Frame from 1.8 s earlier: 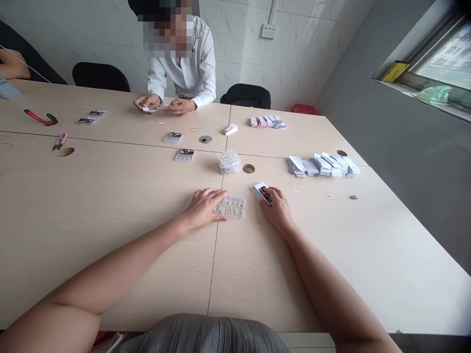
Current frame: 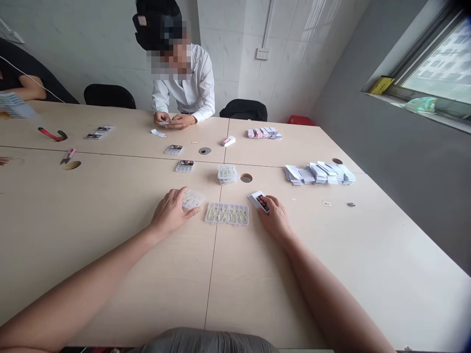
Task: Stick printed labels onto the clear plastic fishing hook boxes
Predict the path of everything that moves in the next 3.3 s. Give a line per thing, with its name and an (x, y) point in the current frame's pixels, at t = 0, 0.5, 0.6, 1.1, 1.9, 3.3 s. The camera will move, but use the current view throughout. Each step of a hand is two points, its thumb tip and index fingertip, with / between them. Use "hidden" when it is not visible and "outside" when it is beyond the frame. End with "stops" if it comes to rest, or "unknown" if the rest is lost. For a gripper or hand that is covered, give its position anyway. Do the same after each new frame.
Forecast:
clear plastic fishing hook box: (192, 200) (202, 212) (203, 211) (197, 213) (197, 213) (201, 214)
clear plastic fishing hook box: (227, 172) (227, 172) (227, 172) (228, 173) (198, 178) (203, 193)
left hand: (195, 202)/(191, 191) (206, 214)/(207, 199) (211, 209)/(211, 195) (231, 172)/(230, 164) (202, 177)/(198, 169) (219, 211)/(221, 201)

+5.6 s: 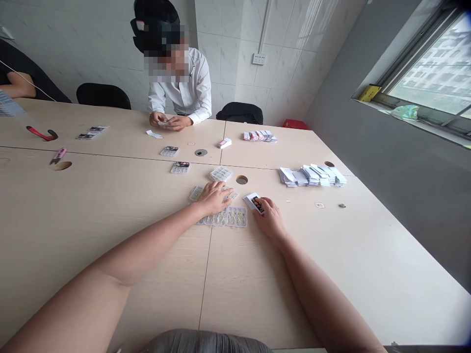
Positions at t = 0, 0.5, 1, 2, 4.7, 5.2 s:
clear plastic fishing hook box: (220, 174) (220, 174) (220, 174) (223, 171) (237, 199) (237, 199)
left hand: (230, 198)/(231, 190) (225, 197)/(226, 188) (218, 212)/(221, 199) (227, 173)/(225, 165) (223, 289)/(230, 259) (216, 202)/(217, 196)

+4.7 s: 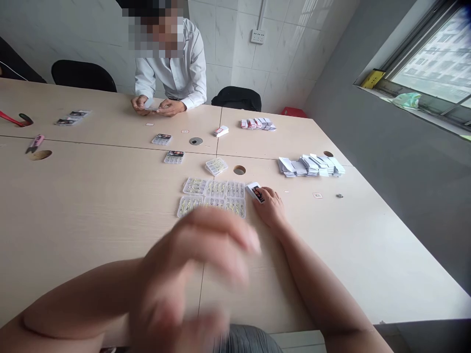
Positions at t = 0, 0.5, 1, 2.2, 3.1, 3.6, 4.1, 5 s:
left hand: (223, 294)/(230, 258) (212, 194)/(213, 187) (209, 194)/(211, 187) (194, 185)/(194, 178) (209, 198)/(211, 185) (213, 204)/(216, 193) (207, 192)/(209, 183) (205, 194)/(208, 187)

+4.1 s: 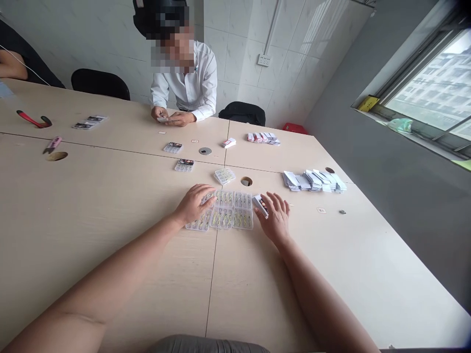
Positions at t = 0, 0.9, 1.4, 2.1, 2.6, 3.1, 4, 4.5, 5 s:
left hand: (217, 201)/(219, 192) (213, 203)/(217, 196) (210, 206)/(216, 195) (209, 212)/(216, 200) (210, 212)/(217, 199) (199, 183)/(199, 176) (197, 183)/(197, 180) (200, 185)/(199, 182) (217, 176)/(216, 174)
right hand: (256, 208)/(260, 198) (234, 211)/(235, 203) (234, 213)/(235, 202) (228, 227)/(225, 213) (227, 225)/(226, 211) (270, 196)/(273, 190) (276, 197)/(278, 196) (274, 196)/(276, 195) (264, 206)/(266, 203)

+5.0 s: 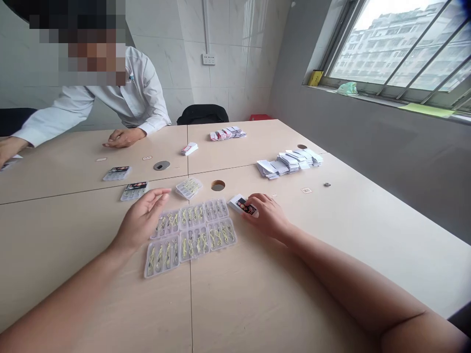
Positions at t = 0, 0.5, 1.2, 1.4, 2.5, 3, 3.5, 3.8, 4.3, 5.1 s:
black printed label on white backing: (245, 206) (247, 206) (245, 207) (236, 212) (224, 250) (227, 246) (228, 249) (229, 250) (231, 256) (230, 247)
left hand: (169, 195)/(171, 191) (194, 207)/(202, 202) (209, 220)/(215, 218) (203, 215)/(216, 211) (218, 243)/(221, 234) (218, 242)/(219, 242) (222, 246)/(221, 249) (223, 249)/(219, 253) (219, 246)/(213, 257) (220, 251)/(220, 256)
right hand: (243, 210)/(245, 204) (245, 211)/(247, 206) (247, 205)/(248, 204) (247, 216)/(241, 218) (231, 245)/(227, 234) (232, 246)/(233, 247) (230, 246)/(235, 249) (228, 242)/(236, 247) (230, 238)/(239, 242) (232, 243)/(243, 247)

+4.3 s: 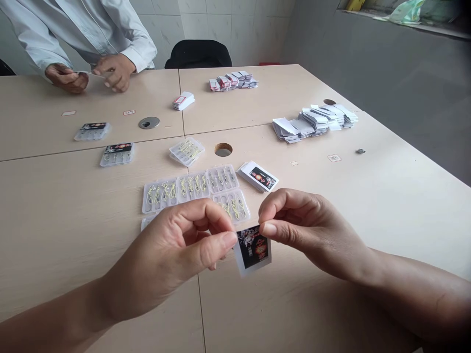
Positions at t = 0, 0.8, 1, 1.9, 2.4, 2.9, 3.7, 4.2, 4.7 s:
black printed label on white backing: (253, 248) (250, 233) (248, 220) (239, 227) (241, 228) (241, 229) (241, 232) stops
left hand: (235, 235)/(227, 251) (236, 239)/(238, 250) (231, 246)/(245, 249) (242, 252)/(251, 260) (239, 253)/(245, 264) (248, 257)/(247, 263) (251, 249)/(259, 251) (243, 244)/(240, 256) (233, 235)/(241, 249)
right hand: (256, 227)/(268, 231) (253, 228)/(273, 236) (248, 244)/(260, 247) (253, 251)/(252, 251) (254, 245)/(251, 251) (255, 246)/(255, 254) (255, 247)/(255, 256) (257, 245)/(257, 256) (261, 244)/(260, 256)

